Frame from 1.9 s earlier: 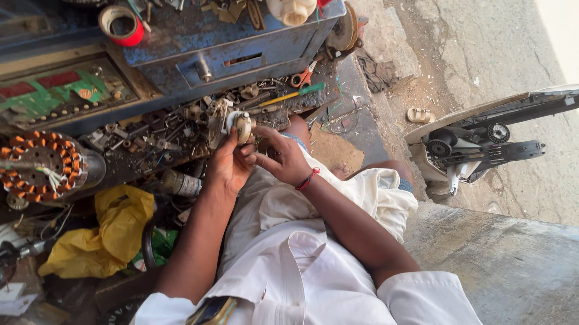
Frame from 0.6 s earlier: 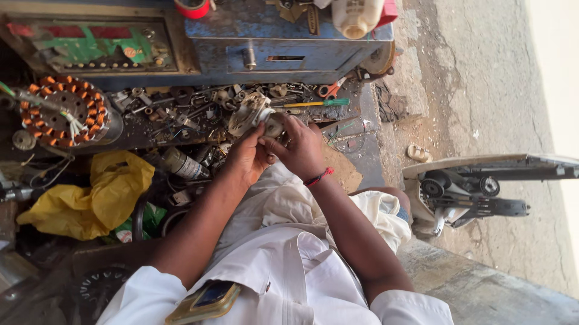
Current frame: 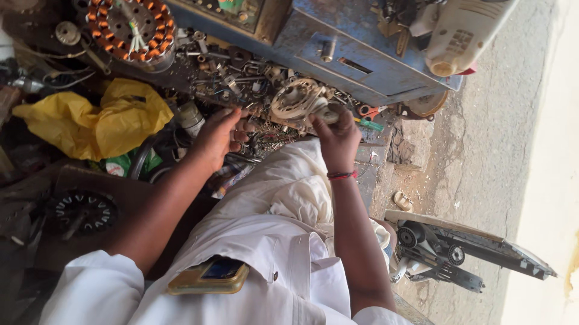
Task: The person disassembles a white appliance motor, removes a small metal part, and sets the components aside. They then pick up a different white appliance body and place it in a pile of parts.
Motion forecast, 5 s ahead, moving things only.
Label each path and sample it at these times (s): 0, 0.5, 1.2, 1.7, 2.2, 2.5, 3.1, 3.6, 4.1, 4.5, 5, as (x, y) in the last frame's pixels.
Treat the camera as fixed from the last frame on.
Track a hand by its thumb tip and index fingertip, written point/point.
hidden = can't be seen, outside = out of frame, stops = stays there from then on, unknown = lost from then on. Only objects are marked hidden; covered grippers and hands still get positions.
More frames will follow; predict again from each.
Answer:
fan motor assembly with cream plastic bracket: (303, 103) (361, 108) (442, 195) (497, 296) outside outside outside (475, 274) (443, 262) (428, 250) (367, 178)
small white plastic link: hidden hidden hidden hidden hidden hidden hidden (241, 125) (224, 67) stops
left hand: (237, 112)/(246, 116) (177, 109)/(180, 111) (232, 173)/(220, 161) (228, 158)/(214, 157) (216, 172)/(203, 160) (216, 166)/(200, 150) (218, 167)/(212, 164) (229, 146)/(241, 139) (204, 61)/(209, 61) (276, 134)/(285, 131) (343, 215)/(372, 148)
right hand: (312, 117)/(325, 108) (386, 136)/(403, 124) (464, 226)/(478, 226) (522, 312)/(539, 317) outside outside outside (497, 304)/(514, 312) (447, 297)/(459, 301) (427, 278)/(445, 284) (375, 206)/(392, 186)

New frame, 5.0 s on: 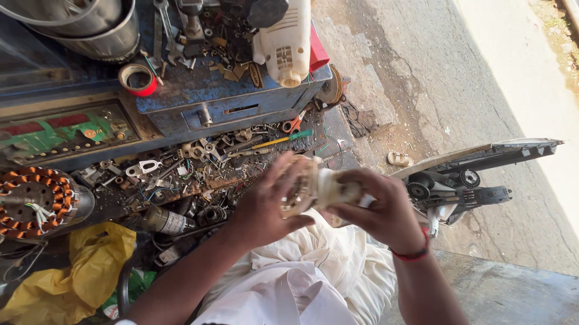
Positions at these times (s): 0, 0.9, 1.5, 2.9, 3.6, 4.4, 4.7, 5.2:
fan motor assembly with cream plastic bracket: (315, 188) (191, 171) (194, 191) (207, 194) (263, 196) (391, 171) (422, 181) (381, 52)
long white fan body with buttons: (287, 41) (287, 41) (290, 28) (452, 132) (425, 169) (439, 142) (479, 131) outside
left hand: (318, 230)/(303, 160) (205, 183)/(206, 173) (179, 195)/(181, 179) (193, 189)/(201, 173) (256, 190)/(260, 181) (391, 160)/(388, 166) (420, 170)/(415, 170) (382, 24)/(370, 36)
right hand: (333, 210)/(338, 183) (185, 201)/(193, 136) (271, 71)/(326, 16) (413, 206)/(380, 161) (414, 201)/(393, 171) (428, 184)/(405, 163) (465, 165)/(439, 157) (571, 207)/(534, 195)

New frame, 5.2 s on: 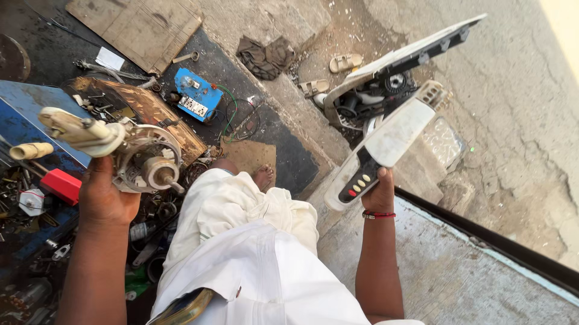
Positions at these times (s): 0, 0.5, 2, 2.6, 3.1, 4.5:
fan motor assembly with cream plastic bracket: (127, 152) (78, 82) outside outside outside outside
long white fan body with buttons: (389, 144) (408, 43) outside outside outside outside
left hand: (98, 151)/(118, 129) (42, 90)/(64, 63) outside outside outside outside
right hand: (383, 169)/(378, 147) (400, 74)/(398, 55) outside outside outside outside

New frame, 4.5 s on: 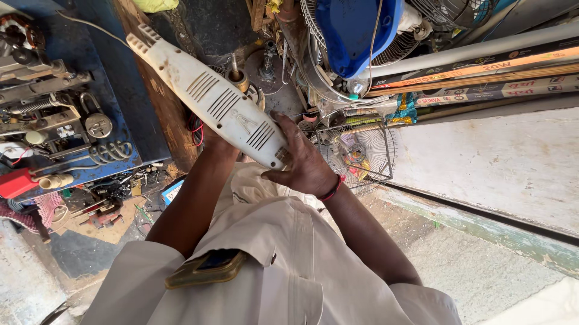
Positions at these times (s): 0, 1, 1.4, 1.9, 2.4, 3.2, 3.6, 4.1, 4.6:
fan motor assembly with cream plastic bracket: (237, 86) (170, 91) (129, 69) (123, 44) outside outside outside outside outside
long white fan body with buttons: (212, 99) (287, 35) outside outside outside outside outside outside outside
left hand: (205, 94)/(227, 81) (148, 92)/(159, 75) (102, 72)/(122, 54) (95, 43)/(105, 31) outside outside outside outside outside
right hand: (265, 179)/(280, 113) (309, 139)/(324, 92) (417, 44)/outside outside outside outside outside outside outside

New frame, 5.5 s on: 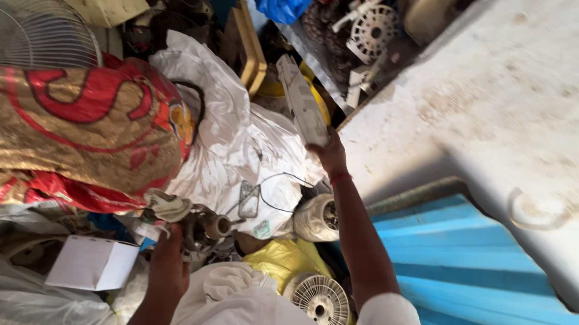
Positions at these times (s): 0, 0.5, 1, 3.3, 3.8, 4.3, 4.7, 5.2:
fan motor assembly with cream plastic bracket: (192, 223) (199, 208) (266, 109) (163, 13) (194, 10) (202, 13) hidden hidden
long white fan body with buttons: (303, 104) (267, 79) (268, 89) stops
left hand: (184, 251)/(178, 221) (186, 234)/(182, 204) (257, 106)/(262, 104) outside outside outside/(202, 17) outside/(200, 8) (192, 34)/(204, 34)
right hand: (306, 146)/(326, 127) (264, 109)/(285, 85) (328, 217)/(329, 211) unknown

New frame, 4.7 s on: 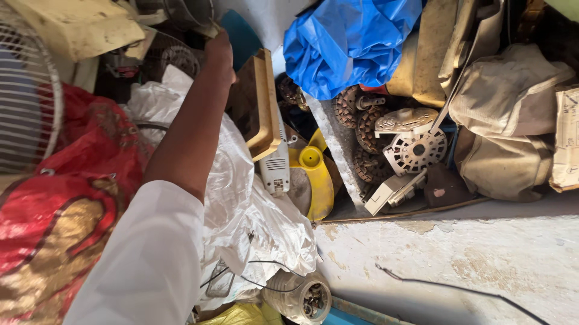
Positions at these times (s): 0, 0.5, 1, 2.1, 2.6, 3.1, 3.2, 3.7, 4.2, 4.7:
steel mixer jar: (190, 11) (190, 11) (190, 11) (190, 11) (190, 11) (190, 11) (190, 11) (190, 11) outside (179, 10)
left hand: (219, 17)/(210, 31) (203, 92)/(217, 88) (252, 250)/(256, 230) outside outside (74, 223)/(43, 174) (73, 174)/(37, 126) (34, 172)/outside (26, 194)/outside (18, 206)/outside

